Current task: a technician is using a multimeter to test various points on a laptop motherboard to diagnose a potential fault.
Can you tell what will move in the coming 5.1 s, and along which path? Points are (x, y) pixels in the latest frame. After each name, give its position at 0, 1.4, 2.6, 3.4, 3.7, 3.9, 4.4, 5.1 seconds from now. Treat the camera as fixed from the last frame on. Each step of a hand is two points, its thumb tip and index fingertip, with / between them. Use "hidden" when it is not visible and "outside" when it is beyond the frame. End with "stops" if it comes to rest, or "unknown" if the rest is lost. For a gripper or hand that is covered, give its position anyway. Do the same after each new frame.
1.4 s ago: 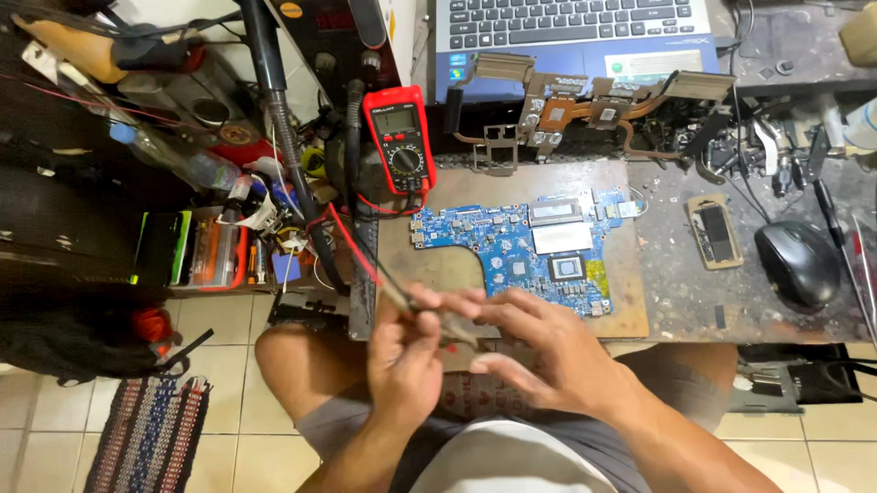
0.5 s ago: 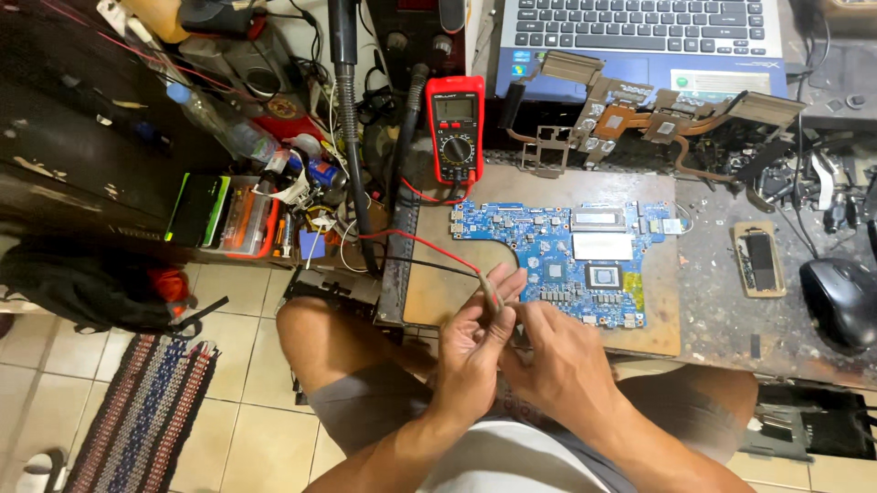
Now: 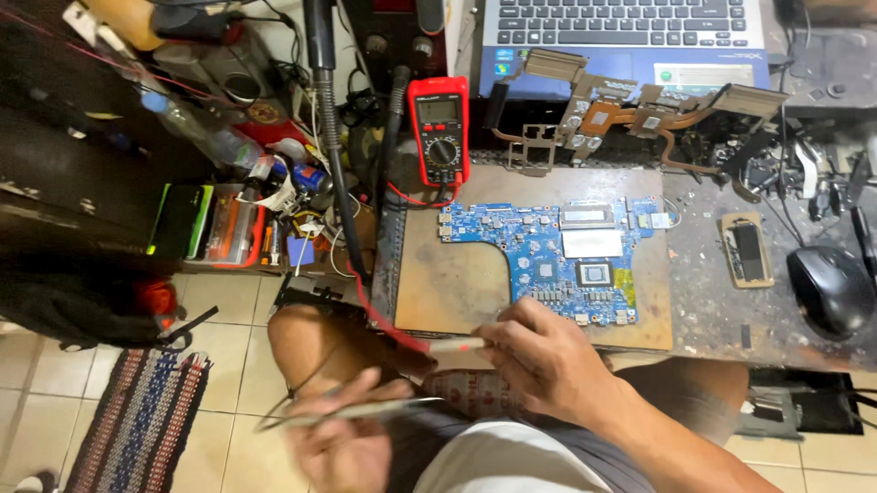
multimeter probe with red lead: (455, 345) (598, 303) (569, 236) (591, 242) (583, 240) stops
multimeter probe with black lead: (356, 411) (467, 269) stops
left hand: (336, 427)/(329, 408) (496, 254)/(492, 244) stops
right hand: (491, 347)/(478, 334) (561, 288)/(561, 270) (538, 231)/(533, 231) (556, 237)/(552, 238) (550, 233)/(548, 233) stops

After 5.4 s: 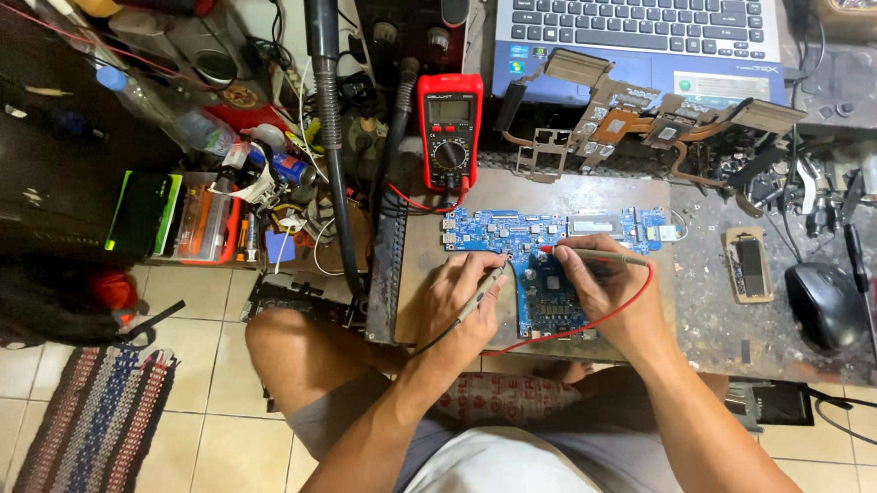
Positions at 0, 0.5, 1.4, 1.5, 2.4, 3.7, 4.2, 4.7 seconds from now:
multimeter probe with red lead: (595, 255) (591, 248) (525, 208) (525, 207) (515, 204) (630, 346) (626, 371) (621, 367)
right hand: (560, 247)/(557, 248) (556, 245)/(549, 240) (502, 230)/(512, 234) (501, 231)/(513, 233) (508, 229)/(517, 238) (595, 327)/(595, 314) (592, 345)/(593, 342) (590, 345)/(590, 337)

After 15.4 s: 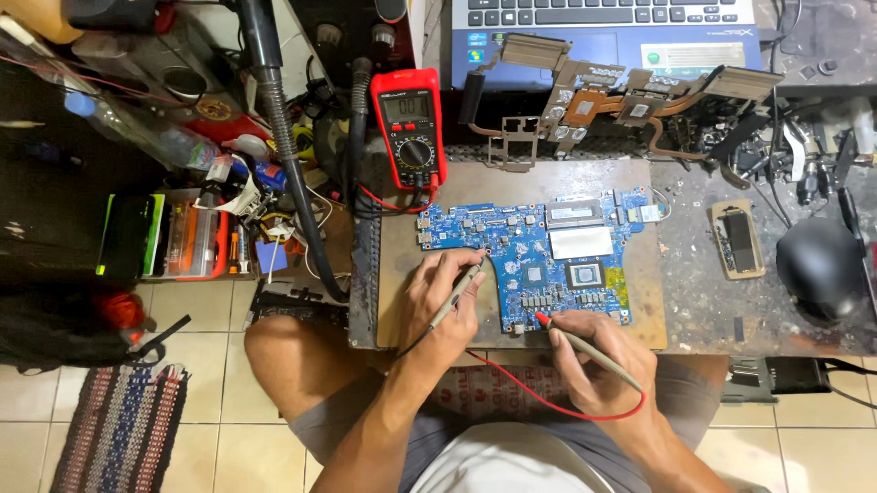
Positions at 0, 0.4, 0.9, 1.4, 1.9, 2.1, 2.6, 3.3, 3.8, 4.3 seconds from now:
multimeter probe with red lead: (589, 351) (571, 298) (556, 285) (554, 285) (555, 284) (554, 283) (555, 282) (556, 282) (556, 282) (572, 282)
left hand: (478, 272)/(479, 262) (491, 260)/(493, 244) stops
right hand: (558, 335)/(558, 331) (538, 284)/(535, 269) (525, 272)/(519, 259) (523, 272)/(518, 258) (523, 271)/(518, 259) (525, 272)/(519, 262) (526, 271)/(519, 262) (526, 271)/(519, 260) (522, 270)/(516, 260) (539, 269)/(536, 255)

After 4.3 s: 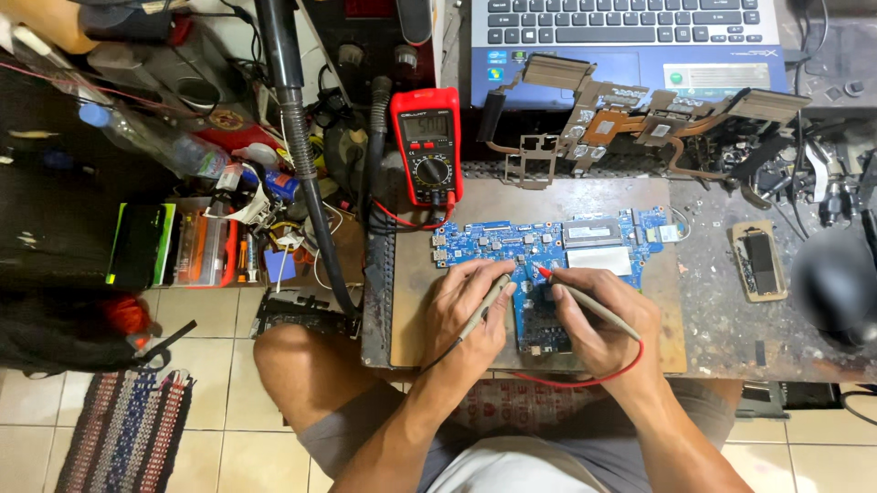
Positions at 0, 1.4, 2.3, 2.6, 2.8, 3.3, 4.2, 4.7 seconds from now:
multimeter probe with red lead: (591, 304) (586, 299) (587, 300) (587, 299) (599, 301) (611, 298) stops
multimeter probe with black lead: (484, 305) (491, 308) (490, 314) (490, 313) (489, 313) (520, 307) stops
left hand: (509, 282)/(514, 269) (513, 284)/(520, 273) (514, 285)/(518, 269) (514, 285)/(518, 269) (513, 283)/(517, 268) (539, 276)/(538, 258) stops
right hand: (556, 290)/(553, 276) (553, 287)/(547, 277) (557, 287)/(550, 278) (558, 287)/(551, 276) (568, 287)/(561, 272) (581, 284)/(580, 271) stops

